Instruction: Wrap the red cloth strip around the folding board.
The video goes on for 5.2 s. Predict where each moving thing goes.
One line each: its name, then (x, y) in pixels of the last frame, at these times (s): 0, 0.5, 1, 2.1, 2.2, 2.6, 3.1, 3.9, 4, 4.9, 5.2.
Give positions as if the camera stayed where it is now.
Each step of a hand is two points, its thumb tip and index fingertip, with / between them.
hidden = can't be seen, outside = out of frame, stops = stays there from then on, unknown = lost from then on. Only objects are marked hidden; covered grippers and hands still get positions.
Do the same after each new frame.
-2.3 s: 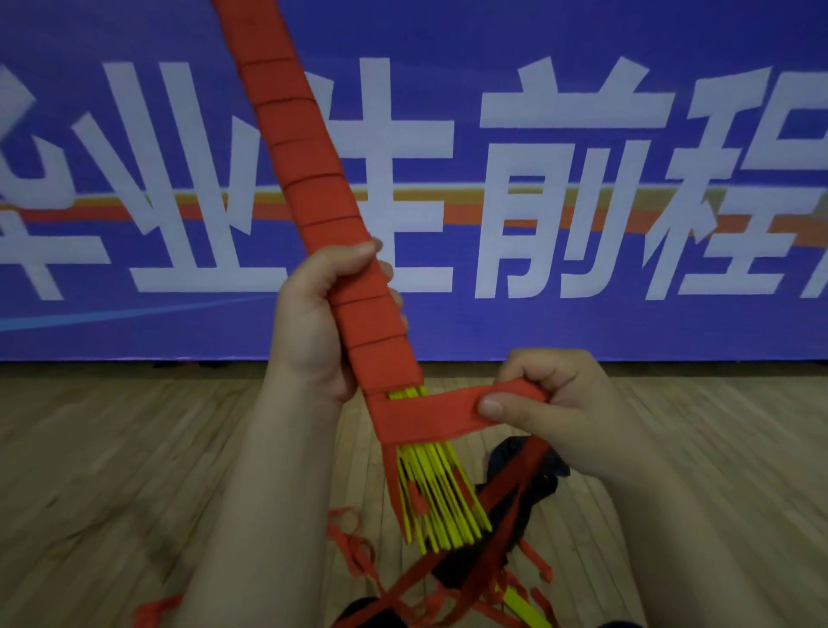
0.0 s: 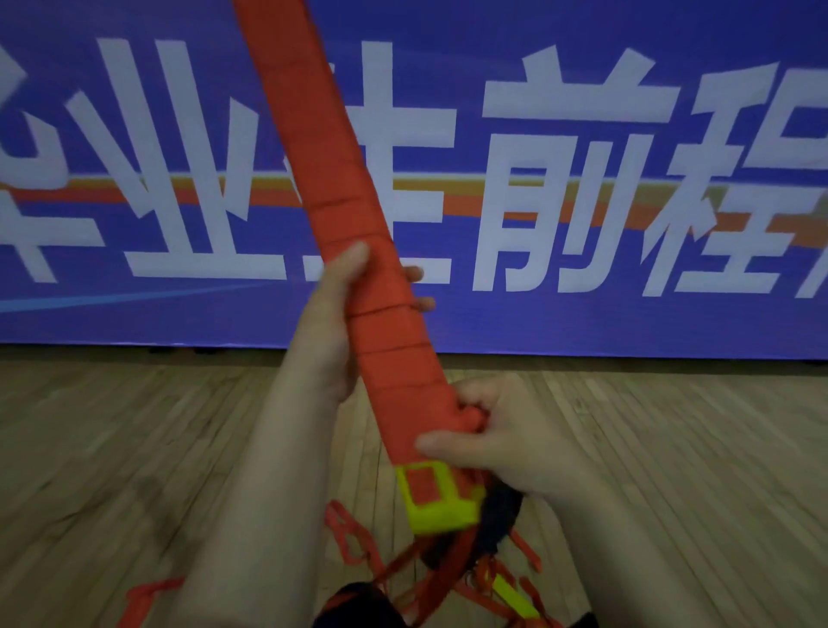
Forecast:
red-wrapped bundle of yellow folding slats: (360, 253) (348, 273) (351, 254) (349, 259) (364, 258) (347, 263) (389, 300) (449, 419) (456, 426) (463, 348) (461, 396)
long red cloth strip: (466, 421) (471, 446) (475, 435) (460, 482) (465, 450) (471, 431) (477, 480) (510, 397) (514, 392) (505, 391) (532, 374)
left hand: (400, 251)/(412, 245) (372, 274)/(402, 251) (396, 279)/(396, 284) (368, 281)/(410, 243) (382, 259)/(399, 253) (398, 287)/(397, 281) (394, 243)/(414, 269) (443, 357)/(455, 442) (454, 363)/(432, 381) (509, 336)/(468, 266) (496, 358)/(492, 339)
right hand: (400, 463)/(415, 460) (438, 457)/(415, 431) (435, 445)/(449, 432) (415, 471)/(378, 454) (397, 478)/(390, 456) (433, 432)/(441, 413) (474, 328)/(456, 413) (446, 308)/(476, 324) (446, 313)/(469, 325) (454, 247)/(474, 267) (459, 287)/(452, 275)

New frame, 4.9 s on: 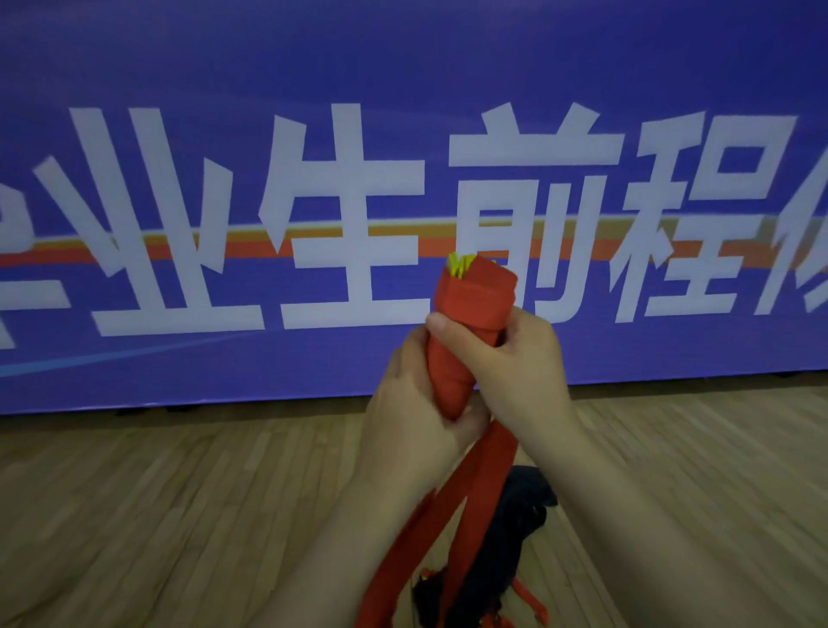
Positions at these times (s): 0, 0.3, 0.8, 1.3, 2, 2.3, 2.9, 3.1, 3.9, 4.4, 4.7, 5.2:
red-wrapped bundle of yellow folding slats: (446, 408) (448, 460) (443, 420) (437, 509) (381, 483) (387, 493) (420, 405) (425, 404) (422, 440) (422, 440) (448, 498) (424, 457)
long red cloth strip: (492, 453) (517, 434) (509, 502) (537, 528) (476, 533) (481, 472) (567, 470) (540, 477) (561, 509) (515, 548) (512, 539) (559, 499)
left hand: (491, 391)/(445, 323) (480, 416)/(475, 394) (491, 411)/(447, 362) (483, 469)/(481, 441) (440, 456)/(400, 414) (431, 469)/(421, 423) (469, 400)/(442, 363) (470, 394)/(433, 352) (458, 427)/(452, 411) (449, 413)/(430, 392) unknown
right hand: (429, 311)/(451, 328) (437, 353)/(430, 336) (459, 352)/(477, 383) (448, 434)/(471, 429) (371, 408)/(417, 441) (376, 392)/(377, 377) (505, 352)/(525, 374) (460, 355)/(498, 379) (468, 407)/(478, 427) (440, 362)/(457, 413) (436, 376)/(452, 374) (486, 387)/(513, 431)

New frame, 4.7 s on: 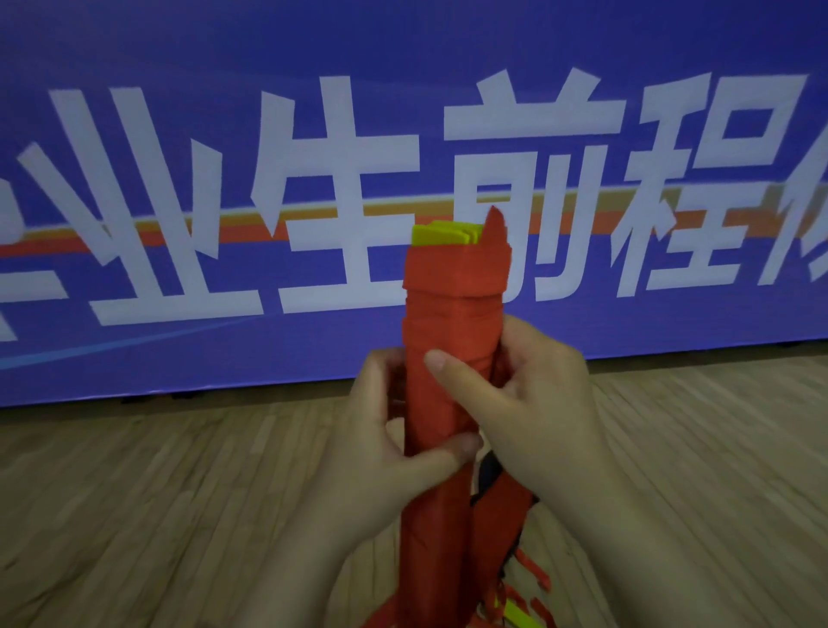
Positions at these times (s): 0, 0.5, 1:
red-wrapped bundle of yellow folding slats: (440, 473) (417, 433) (429, 495)
long red cloth strip: (505, 511) (553, 471) (523, 489)
right hand: (424, 349)/(443, 348) (479, 360)/(506, 403) (389, 404)/(397, 338)

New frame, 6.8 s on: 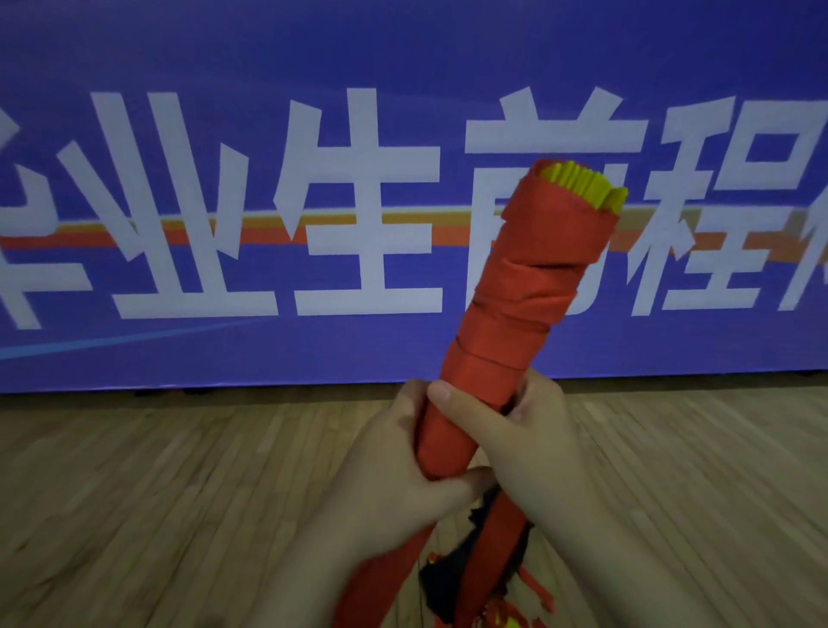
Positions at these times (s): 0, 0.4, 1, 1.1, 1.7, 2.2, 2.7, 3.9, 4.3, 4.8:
red-wrapped bundle of yellow folding slats: (453, 434) (436, 427) (452, 425) (443, 408) (468, 410) (469, 387) (491, 407) (439, 406) (483, 412) (465, 421)
long red cloth strip: (502, 531) (560, 493) (522, 514) (551, 490) (523, 531) (548, 477) (540, 518) (560, 501) (547, 556) (577, 527)
left hand: (496, 480)/(469, 410) (455, 478)/(457, 437) (487, 501)/(508, 460) (460, 484)/(479, 440) (500, 462)/(470, 420) (495, 445)/(464, 407) (508, 479)/(528, 426) (484, 437)/(468, 427) (518, 442)/(464, 404) (472, 482)/(488, 483)
right hand: (419, 384)/(456, 398) (490, 412)/(482, 415) (435, 401)/(440, 346) (449, 405)/(467, 356) (461, 352)/(464, 377) (514, 377)/(492, 398) (469, 385)/(497, 374) (507, 412)/(500, 426) (464, 394)/(498, 449) (471, 434)/(456, 400)

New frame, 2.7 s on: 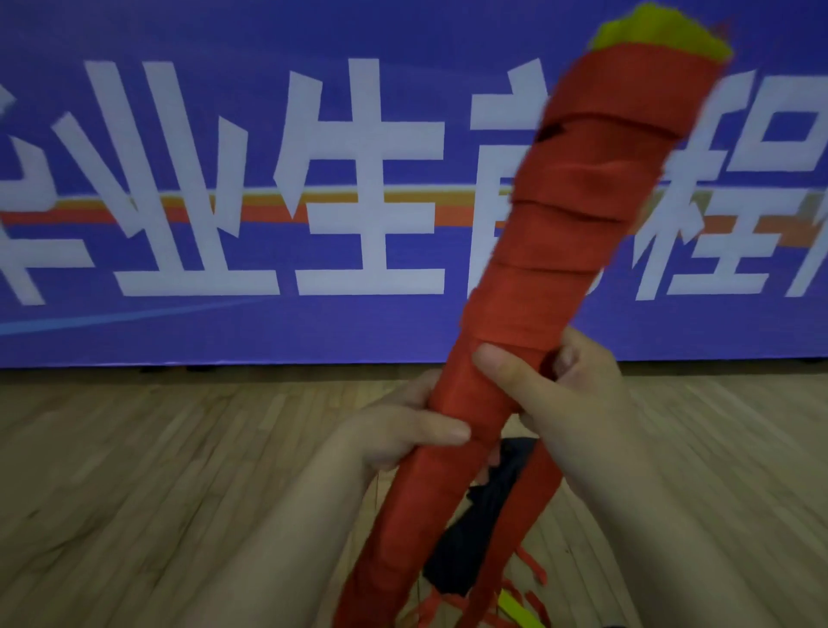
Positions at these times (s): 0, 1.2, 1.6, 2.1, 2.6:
red-wrapped bundle of yellow folding slats: (485, 382) (433, 382) (478, 388) (459, 396) (470, 384)
long red cloth strip: (530, 492) (553, 477) (536, 530) (569, 502) (532, 510)
left hand: (499, 454)/(523, 402) (478, 413)/(463, 403) (513, 419)/(459, 380) (464, 456)/(482, 459) (494, 418)/(453, 375)
right hand: (462, 358)/(491, 348) (502, 389)/(496, 403) (458, 369)/(492, 425) (464, 409)/(451, 376) (456, 379)/(489, 408)

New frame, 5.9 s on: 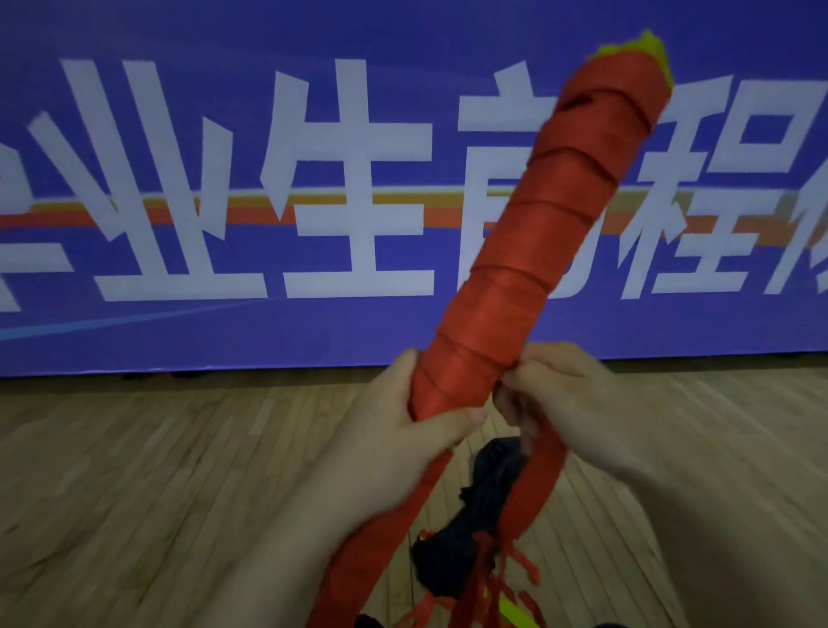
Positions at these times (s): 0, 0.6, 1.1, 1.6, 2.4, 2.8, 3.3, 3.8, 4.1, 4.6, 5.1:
red-wrapped bundle of yellow folding slats: (459, 369) (443, 361) (473, 378) (460, 358) (513, 345) (454, 336) (465, 355) (475, 359) (447, 370) (516, 328) (514, 331)
long red cloth strip: (541, 473) (567, 485) (506, 514) (548, 456) (576, 488) (565, 458) (546, 512) (522, 472) (553, 492) (545, 470) (556, 505)
left hand: (489, 411)/(462, 385) (450, 444)/(449, 399) (491, 448)/(468, 387) (459, 437)/(460, 409) (488, 446)/(475, 390) (484, 389)/(432, 364) (492, 432)/(472, 416) (502, 430)/(482, 337) (469, 409)/(462, 342) (482, 464)/(487, 380) (501, 434)/(462, 369)
right hand: (485, 367)/(500, 411) (484, 396)/(487, 383) (440, 371)/(444, 375) (504, 379)/(469, 384) (489, 413)/(500, 388) (522, 377)/(532, 412) (476, 364)/(493, 392) (490, 335)/(521, 376) (493, 344)/(510, 386) (515, 334)/(520, 364) (480, 341)/(495, 369)

